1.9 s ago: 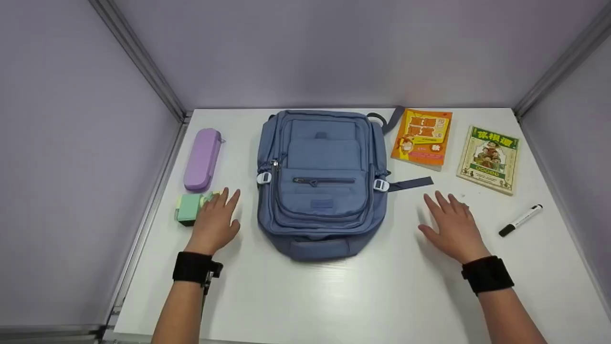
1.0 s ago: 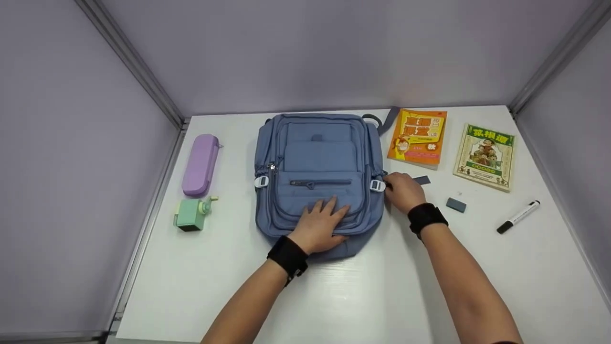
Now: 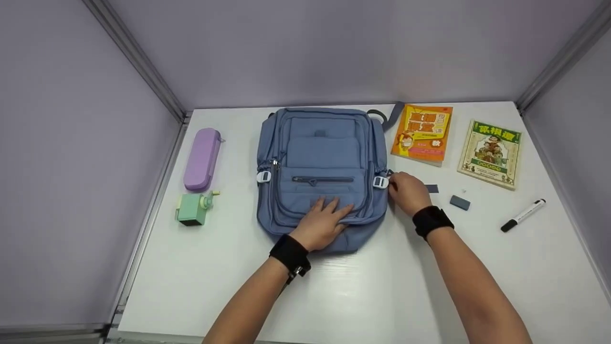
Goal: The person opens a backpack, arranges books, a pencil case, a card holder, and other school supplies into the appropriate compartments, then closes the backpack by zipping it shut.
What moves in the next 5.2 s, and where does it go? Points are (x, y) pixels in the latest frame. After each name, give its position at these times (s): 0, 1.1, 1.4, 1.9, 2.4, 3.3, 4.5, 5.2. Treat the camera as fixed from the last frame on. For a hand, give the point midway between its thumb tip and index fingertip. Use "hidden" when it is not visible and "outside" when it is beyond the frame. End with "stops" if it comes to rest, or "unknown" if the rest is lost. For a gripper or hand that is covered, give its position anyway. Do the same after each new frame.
right hand: (389, 184) (391, 209) (391, 213) (389, 220) (384, 227) (375, 232) (364, 236) (371, 235)

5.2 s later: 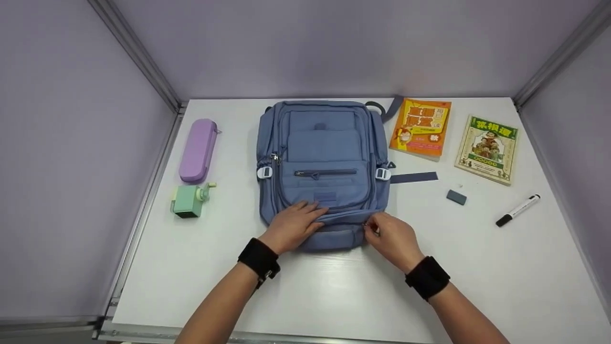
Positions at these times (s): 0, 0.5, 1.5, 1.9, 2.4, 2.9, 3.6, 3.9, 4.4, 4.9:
left hand: (326, 215) (334, 213) (331, 214) (305, 219) (316, 224) (330, 225) (330, 226) (334, 223) (337, 249) (335, 248)
right hand: (369, 228) (361, 230) (338, 232) (342, 233) (357, 231) (355, 235) (338, 238) stops

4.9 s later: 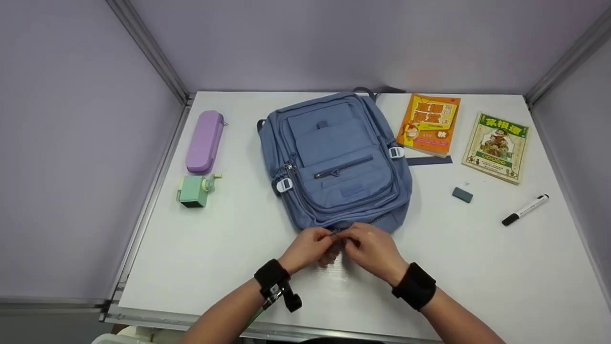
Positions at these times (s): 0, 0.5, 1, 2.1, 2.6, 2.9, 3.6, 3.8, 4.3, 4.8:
left hand: (337, 241) (332, 238) (319, 229) (290, 230) (279, 225) (276, 222) (271, 209) (271, 207) (270, 199) (268, 191)
right hand: (343, 234) (346, 219) (333, 220) (325, 222) stops

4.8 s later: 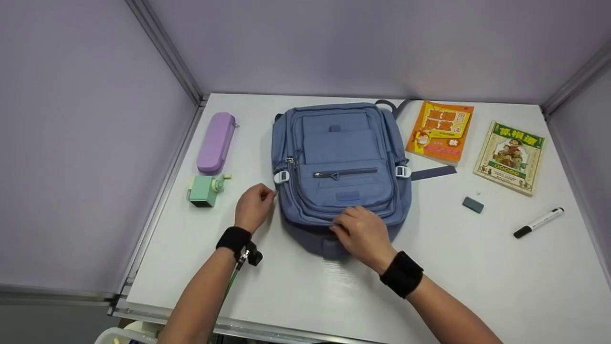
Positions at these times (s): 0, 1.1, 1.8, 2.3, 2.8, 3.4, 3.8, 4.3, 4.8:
left hand: (276, 193) (273, 175) (272, 174) (333, 214) (331, 212) (324, 196) (321, 192) (322, 196) (323, 198)
right hand: (333, 224) (336, 224) (335, 224) (336, 221) (337, 214) (402, 176) (454, 163) (458, 157) (451, 155)

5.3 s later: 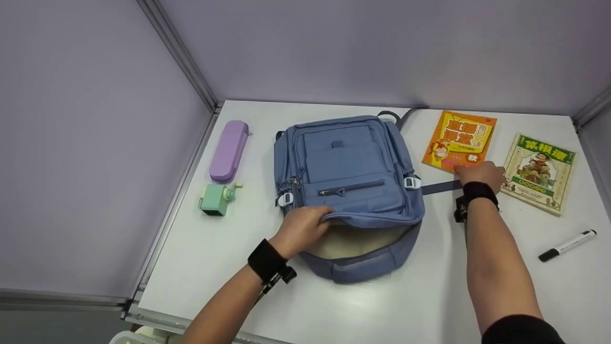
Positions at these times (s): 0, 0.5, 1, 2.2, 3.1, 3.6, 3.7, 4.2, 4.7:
orange book: (460, 143) (460, 147) (460, 149) (465, 153) (475, 171) (480, 201) (480, 208) (460, 233) (400, 219)
left hand: (333, 215) (333, 215) (334, 215) (335, 213) (334, 200) (341, 194) (342, 192) (347, 190) (349, 191)
right hand: (466, 166) (468, 168) (471, 170) (478, 163) (497, 180) (509, 207) (511, 212) (493, 227) (428, 206)

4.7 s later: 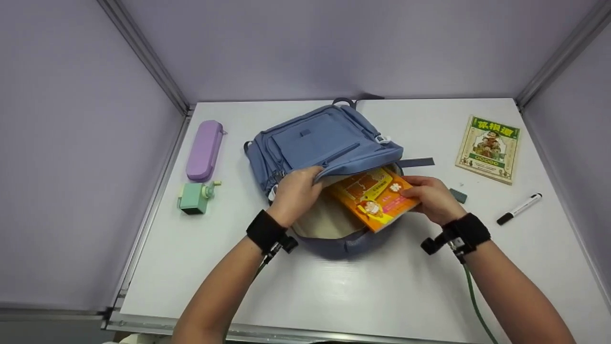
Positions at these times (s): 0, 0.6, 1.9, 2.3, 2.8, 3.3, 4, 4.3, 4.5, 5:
orange book: (372, 194) (355, 190) (351, 193) stops
right hand: (398, 184) (371, 173) (373, 176) (391, 176) (443, 155) unknown

